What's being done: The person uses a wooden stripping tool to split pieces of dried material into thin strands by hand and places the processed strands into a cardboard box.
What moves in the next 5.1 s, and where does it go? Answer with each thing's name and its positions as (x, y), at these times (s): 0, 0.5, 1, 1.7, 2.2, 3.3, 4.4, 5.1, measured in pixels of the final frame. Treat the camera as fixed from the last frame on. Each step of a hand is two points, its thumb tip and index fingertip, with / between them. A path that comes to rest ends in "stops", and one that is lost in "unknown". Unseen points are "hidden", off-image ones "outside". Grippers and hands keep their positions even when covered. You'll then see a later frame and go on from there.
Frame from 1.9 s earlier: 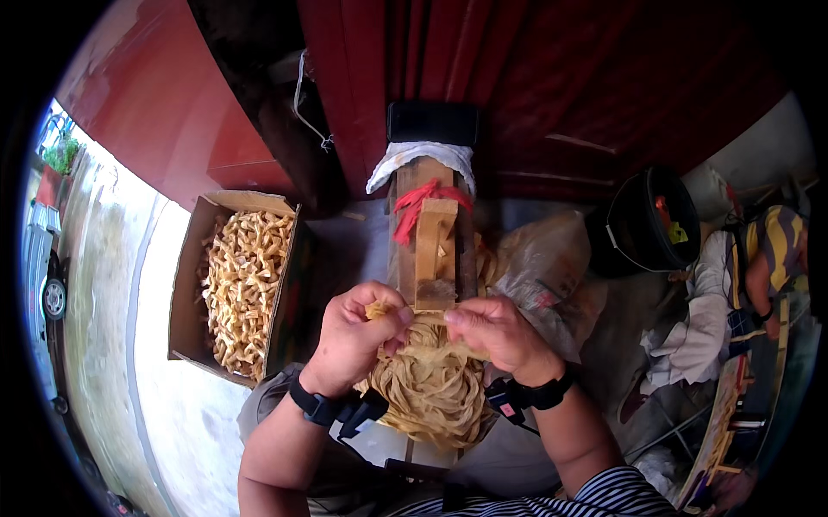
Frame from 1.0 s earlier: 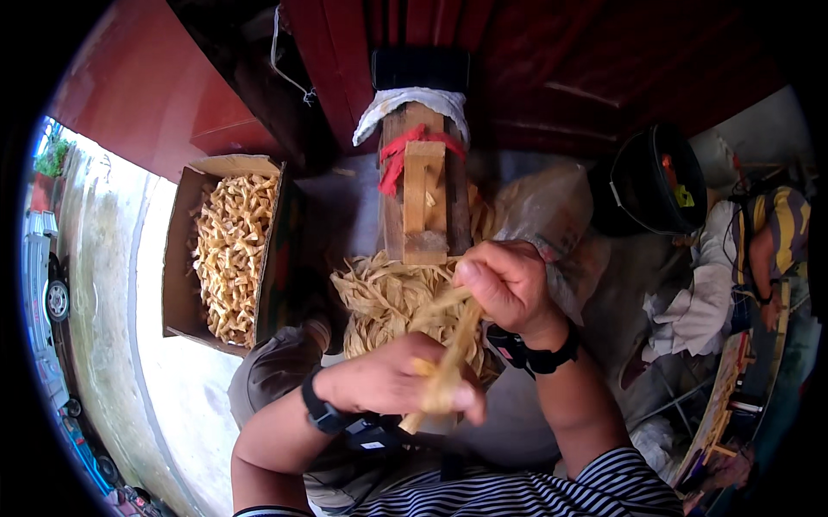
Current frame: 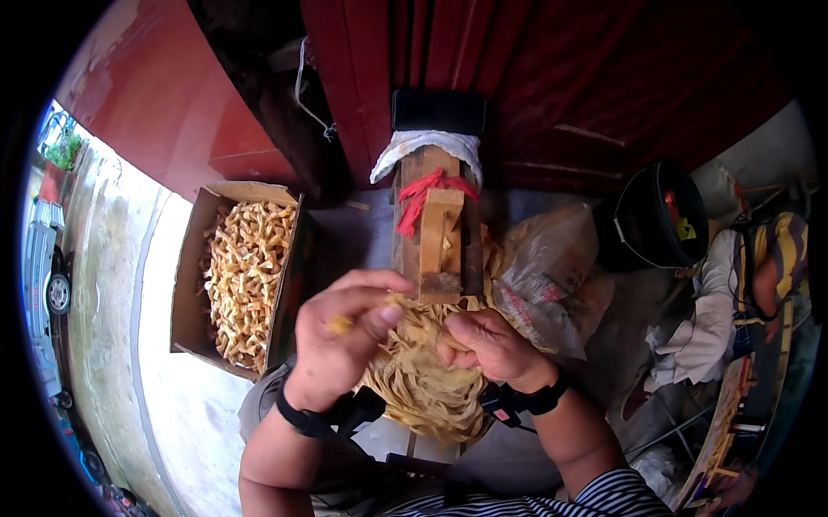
long pale yellow strip: (433, 330) (437, 301) (453, 279) (452, 351) (439, 316) (453, 259) (425, 324) (433, 329)
handful of knotted yellow strips: (340, 324) (371, 294) (410, 281) (409, 322) (409, 356) (381, 257) hidden (372, 320)
left hand: (396, 308)/(402, 306) (409, 292)/(406, 290) (433, 269)/(436, 259) (430, 359)/(452, 340) (418, 343)/(433, 330) (403, 251)/(401, 256) (425, 339)/(435, 318) (417, 326)/(409, 319)
right hand: (448, 314)/(442, 352) (457, 293)/(456, 306) (457, 283)/(460, 272) (451, 340)/(433, 335) (433, 331)/(437, 340) (455, 254)/(470, 254) (448, 314)/(437, 313) (442, 325)/(434, 349)

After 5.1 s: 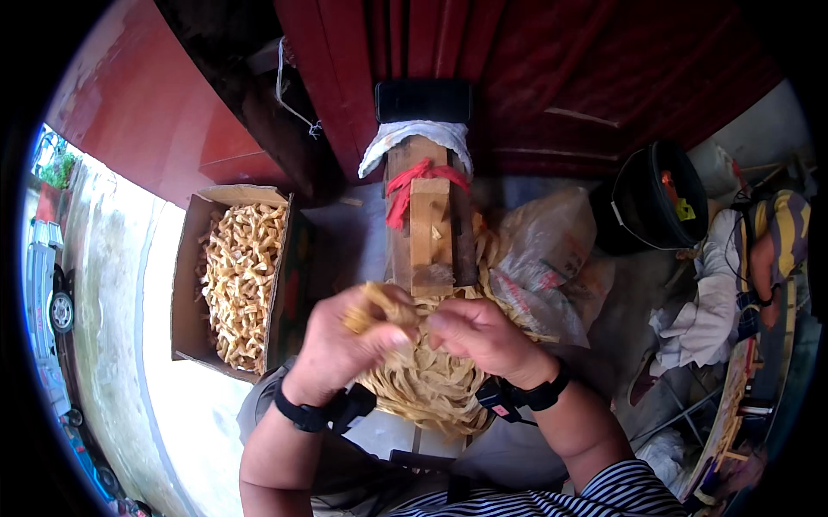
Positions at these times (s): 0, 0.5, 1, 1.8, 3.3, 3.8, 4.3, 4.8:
long pale yellow strip: (424, 323) (437, 255) (467, 372) (420, 315) (447, 251) (435, 374) (414, 345) (428, 314)
handful of knotted yellow strips: (361, 317) (383, 250) (448, 370) hidden (360, 257) (400, 393) hidden hidden
left hand: (405, 321)/(399, 314) (407, 252)/(402, 256) (461, 382)/(462, 378) (408, 345)/(418, 319) (380, 255)/(383, 244) (436, 391)/(441, 388) (433, 344)/(443, 317) (404, 347)/(415, 328)
right hand: (433, 318)/(428, 343) (448, 249)/(462, 248) (448, 331)/(460, 331) (431, 326)/(431, 321) (448, 254)/(461, 251) (428, 330)/(447, 333) (429, 334)/(413, 327) (419, 325)/(424, 330)

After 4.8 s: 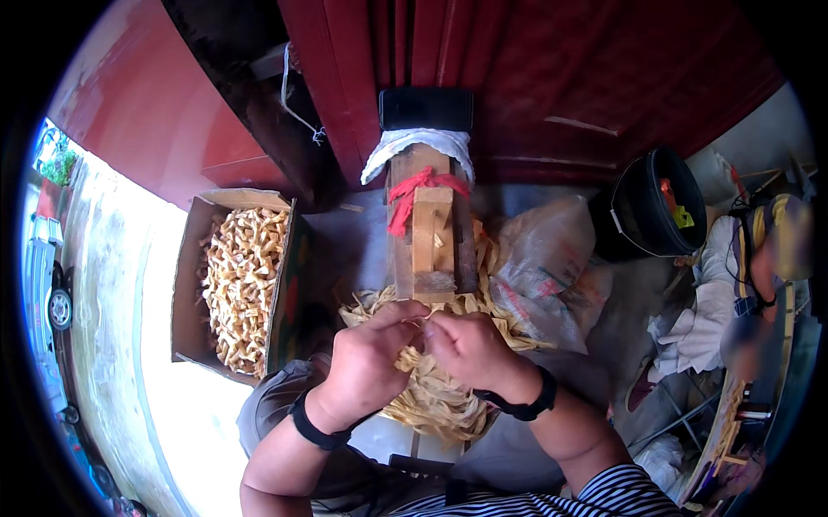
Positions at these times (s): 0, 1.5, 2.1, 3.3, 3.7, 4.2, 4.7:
long pale yellow strip: (428, 318) (424, 345) (429, 358) (418, 332) (433, 301) (465, 247) (609, 358)
handful of knotted yellow strips: hidden (395, 325) (414, 389) (361, 320) (375, 293) (393, 256) hidden
left hand: (405, 351)/(416, 332) (432, 328)/(436, 334) (431, 361)/(428, 339) (404, 337)/(397, 319) (412, 294)/(407, 291) (407, 254)/(401, 255) (219, 250)/(182, 247)
right hand: (419, 330)/(424, 334) (427, 338)/(444, 336) (429, 337)/(421, 338) (431, 334)/(429, 341) (450, 298)/(455, 300) (467, 245)/(477, 247) (688, 388)/(669, 380)

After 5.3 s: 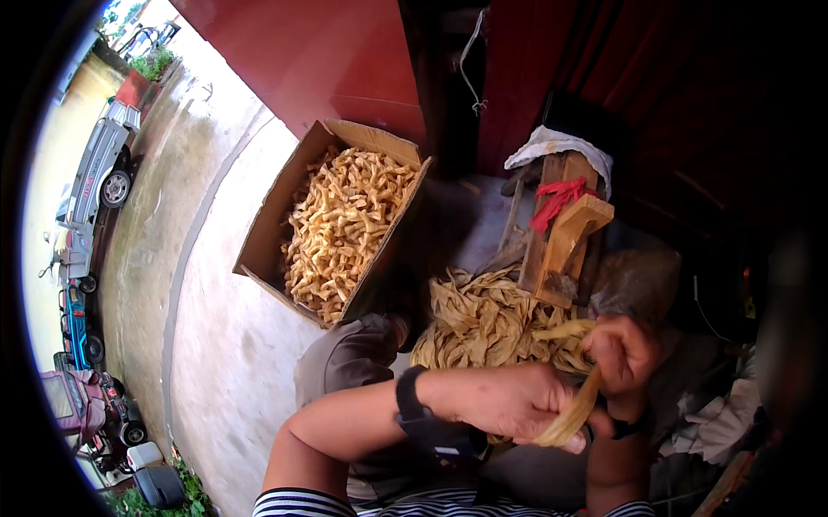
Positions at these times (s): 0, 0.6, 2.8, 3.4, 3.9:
long pale yellow strip: (582, 403) (553, 323) (537, 350) (540, 327) (555, 332)
handful of knotted yellow strips: hidden hidden (524, 368) (517, 352) (480, 299)
left hand: (572, 442)/(581, 427) (559, 335)/(563, 318) (564, 386)/(555, 360) (534, 340)/(551, 328) (543, 300)/(537, 304)
right hand: (579, 336)/(584, 339) (582, 319)/(574, 319) (536, 340)/(542, 350) (569, 330)/(557, 323) (577, 327)/(546, 354)

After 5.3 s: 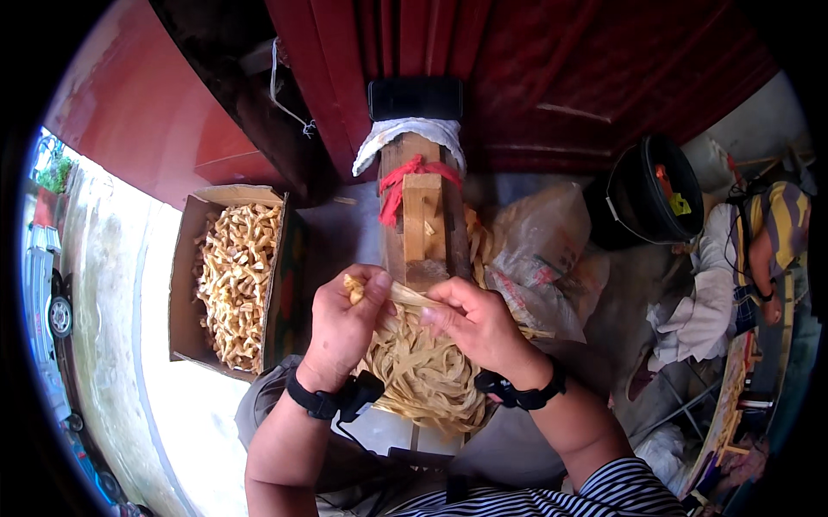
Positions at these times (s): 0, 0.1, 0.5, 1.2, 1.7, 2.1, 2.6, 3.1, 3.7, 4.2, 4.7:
long pale yellow strip: (410, 296) (408, 295) (415, 336) (407, 331) (409, 326) (395, 312) (423, 273) (416, 284) (428, 335) (406, 310) (411, 339)
handful of knotted yellow strips: (353, 288) (356, 292) (399, 326) (399, 362) (353, 350) (326, 305) (360, 274) (364, 272) (408, 362) (396, 338) (339, 341)
left hand: (386, 278)/(391, 281) (386, 279)/(392, 277) (426, 326)/(434, 337) (421, 343)/(423, 317) (388, 331)/(392, 322) (379, 311)/(379, 298) (399, 271)/(397, 272) (399, 256)/(401, 273) (414, 348)/(430, 329) (398, 337)/(406, 309) (394, 334)/(395, 329)
right hand: (421, 312)/(422, 305) (425, 309)/(427, 305) (419, 341)/(434, 333) (431, 308)/(418, 310) (416, 331)/(421, 351) (427, 318)/(426, 347) (445, 264)/(446, 267) (420, 289)/(436, 285) (418, 321)/(413, 322) (423, 313)/(417, 308) (425, 326)/(418, 361)

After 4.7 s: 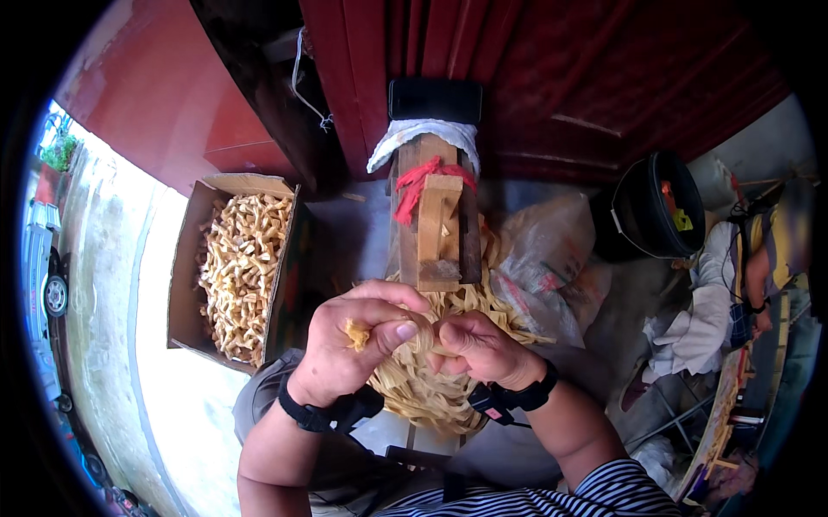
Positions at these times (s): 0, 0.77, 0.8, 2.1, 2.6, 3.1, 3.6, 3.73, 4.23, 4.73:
long pale yellow strip: (428, 336) (419, 319) (423, 314) (438, 382) (419, 352) (403, 317) (430, 317) (433, 320) (433, 304) (426, 312)
handful of knotted yellow strips: (357, 335) (351, 300) (353, 298) (415, 381) (411, 378) (374, 337) (393, 362) (398, 368) (340, 315) (366, 304)
left hand: (413, 330)/(414, 325) (392, 288)/(397, 281) (394, 285)/(399, 276) (444, 392)/(455, 369) (419, 357)/(448, 333) (403, 330)/(418, 306) (418, 334)/(423, 326) (429, 337)/(430, 331) (390, 287)/(392, 287) (409, 312)/(399, 303)
right hand: (443, 323)/(432, 358) (446, 318)/(438, 349) (457, 312)/(446, 344) (420, 341)/(461, 340) (422, 357)/(424, 360) (432, 322)/(431, 308) (426, 325)/(430, 300) (431, 318)/(429, 297) (449, 311)/(445, 300) (446, 314)/(448, 307)

